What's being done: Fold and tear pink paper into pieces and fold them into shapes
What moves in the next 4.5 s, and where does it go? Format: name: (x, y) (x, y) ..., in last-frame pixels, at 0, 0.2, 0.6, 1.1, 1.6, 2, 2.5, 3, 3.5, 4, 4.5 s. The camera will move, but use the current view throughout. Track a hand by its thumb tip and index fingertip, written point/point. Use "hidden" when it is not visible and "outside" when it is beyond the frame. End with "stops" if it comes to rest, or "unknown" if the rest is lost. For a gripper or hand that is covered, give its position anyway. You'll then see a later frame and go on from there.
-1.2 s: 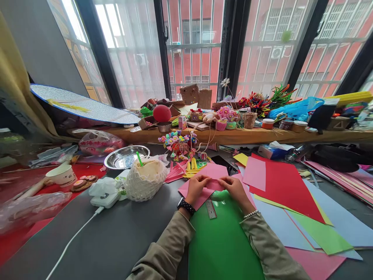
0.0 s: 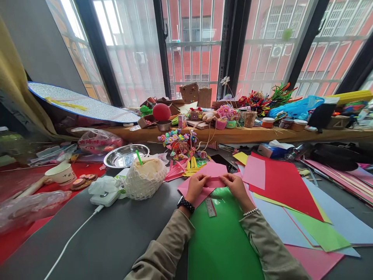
small folded pink paper: (214, 181) (215, 181) (215, 181) (214, 178) (211, 172) (210, 175) (214, 176) stops
left hand: (211, 177)/(212, 181) (211, 176)/(211, 181) (210, 176)/(211, 180) (212, 176)/(212, 177) (211, 175)/(210, 176) (211, 176)/(210, 177) (210, 175)/(209, 173) (211, 180)/(211, 175) stops
right hand: (219, 177)/(219, 179) (221, 175)/(220, 178) (223, 174)/(222, 177) (219, 176)/(216, 175) (214, 183)/(212, 185) (217, 178)/(216, 179) (220, 176)/(218, 175) (220, 178)/(218, 173) (220, 178)/(217, 177) (221, 175)/(217, 176) (219, 178)/(218, 176)

